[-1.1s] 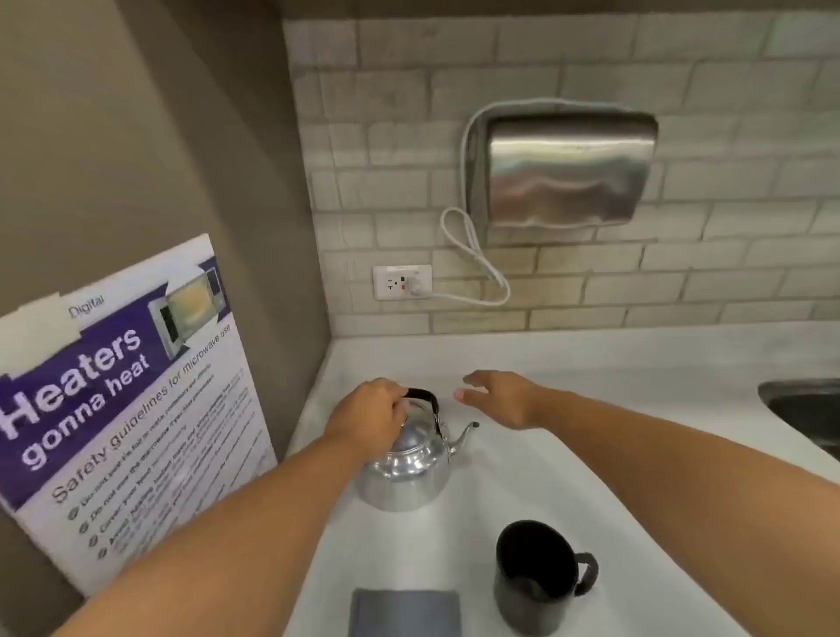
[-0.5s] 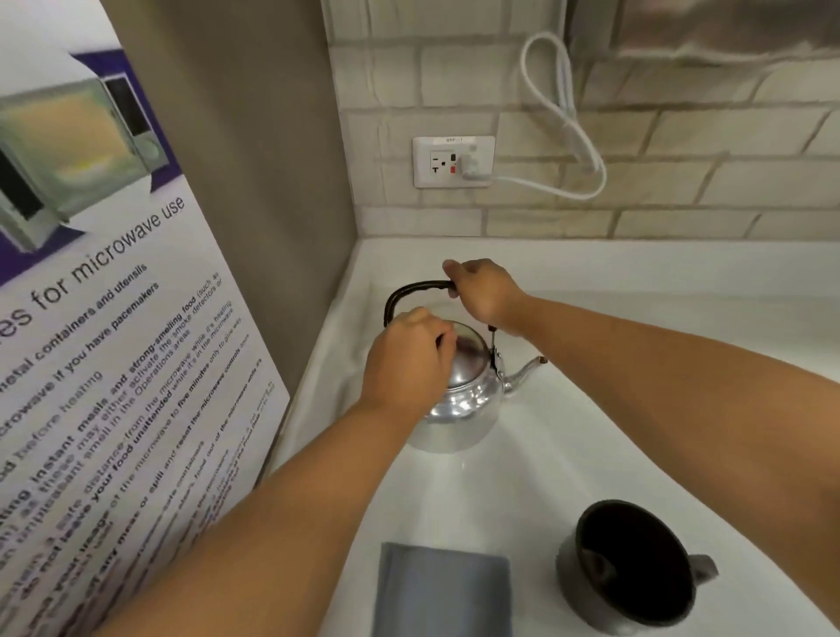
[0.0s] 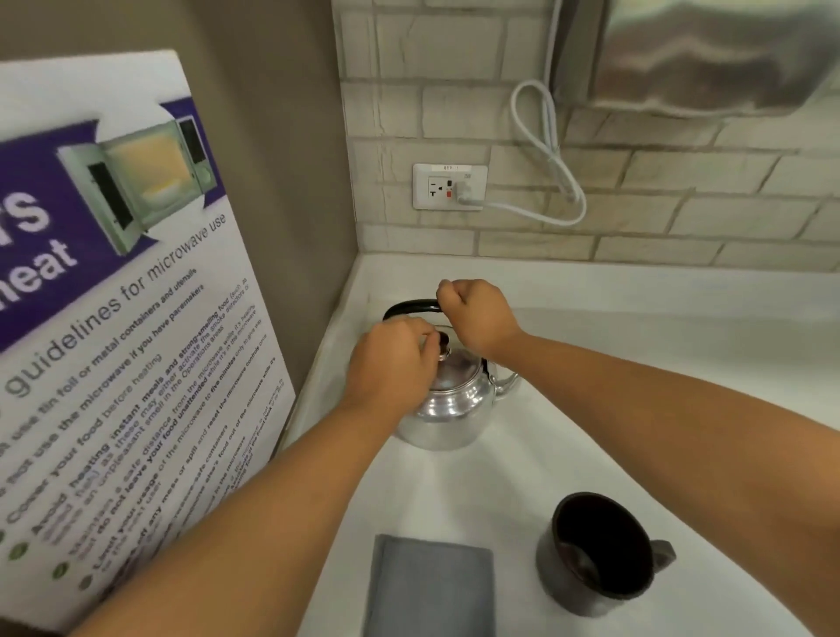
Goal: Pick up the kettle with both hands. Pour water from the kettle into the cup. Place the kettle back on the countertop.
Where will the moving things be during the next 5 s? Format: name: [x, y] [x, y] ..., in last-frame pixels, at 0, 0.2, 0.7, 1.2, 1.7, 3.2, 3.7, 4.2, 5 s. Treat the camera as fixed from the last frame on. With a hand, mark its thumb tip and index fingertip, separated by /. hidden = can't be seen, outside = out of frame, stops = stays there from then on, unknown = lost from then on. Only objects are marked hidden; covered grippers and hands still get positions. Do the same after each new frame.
silver kettle with black handle: [446, 394] [445, 372] [456, 484] [427, 613] [457, 624] [498, 576] [480, 572] [472, 607] [449, 462]
left hand: [432, 329]/[434, 339] [393, 276]/[392, 284] [362, 237]/[379, 322] [351, 383]/[350, 481] [439, 363]/[408, 449] [584, 315]/[517, 379] [529, 328]/[471, 387] [455, 346]/[420, 418] [397, 300]/[385, 352]
right hand: [443, 282]/[463, 312] [453, 249]/[477, 280] [474, 221]/[481, 293] [669, 505]/[646, 537] [658, 522]/[654, 573] [653, 520]/[657, 572] [655, 522]/[657, 574] [655, 521]/[662, 578] [567, 305]/[555, 336]

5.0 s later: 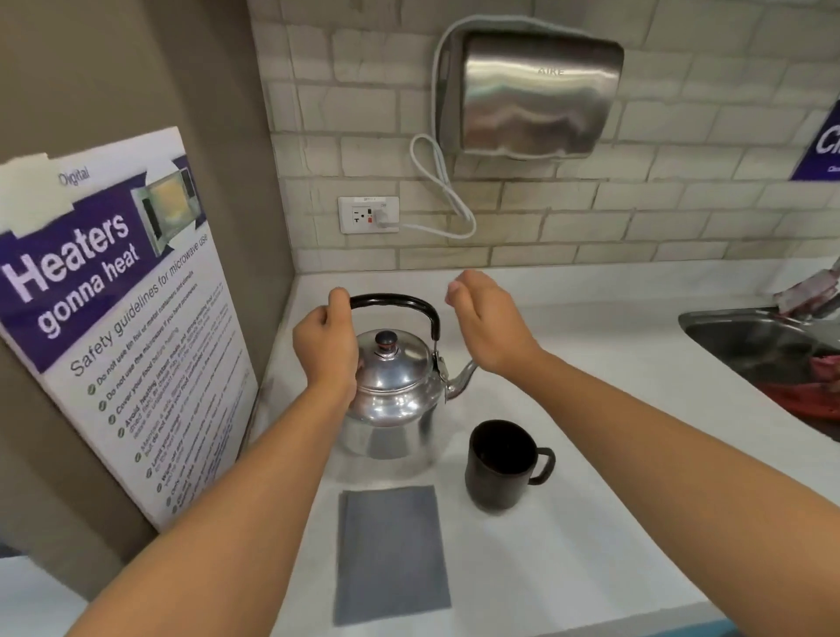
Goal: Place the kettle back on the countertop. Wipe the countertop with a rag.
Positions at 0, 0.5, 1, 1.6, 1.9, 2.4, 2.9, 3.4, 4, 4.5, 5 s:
silver kettle with black handle: [390, 395] [379, 378] [374, 378] stops
gray rag: [391, 552] [391, 552] [391, 552] [391, 552] [391, 552] [391, 552] [388, 455] [523, 575] [609, 502] [589, 448] [603, 511]
left hand: [340, 293]/[334, 332] [338, 306]/[342, 337] [336, 293]/[336, 326] [343, 312]/[337, 343] [344, 294]/[318, 308] [411, 463]/[404, 468] [431, 464]/[405, 431] [582, 600]/[557, 535] [444, 526]/[449, 503] [452, 497]/[419, 463] [452, 499]/[418, 465]
right hand: [456, 282]/[453, 306] [391, 311]/[408, 328] [386, 304]/[400, 321] [383, 319]/[396, 340] [395, 300]/[406, 306] [541, 403]/[530, 393] [555, 530]/[556, 480] [596, 516]/[579, 491] [596, 514]/[578, 470] [565, 444]/[571, 415] [570, 502]/[580, 464]

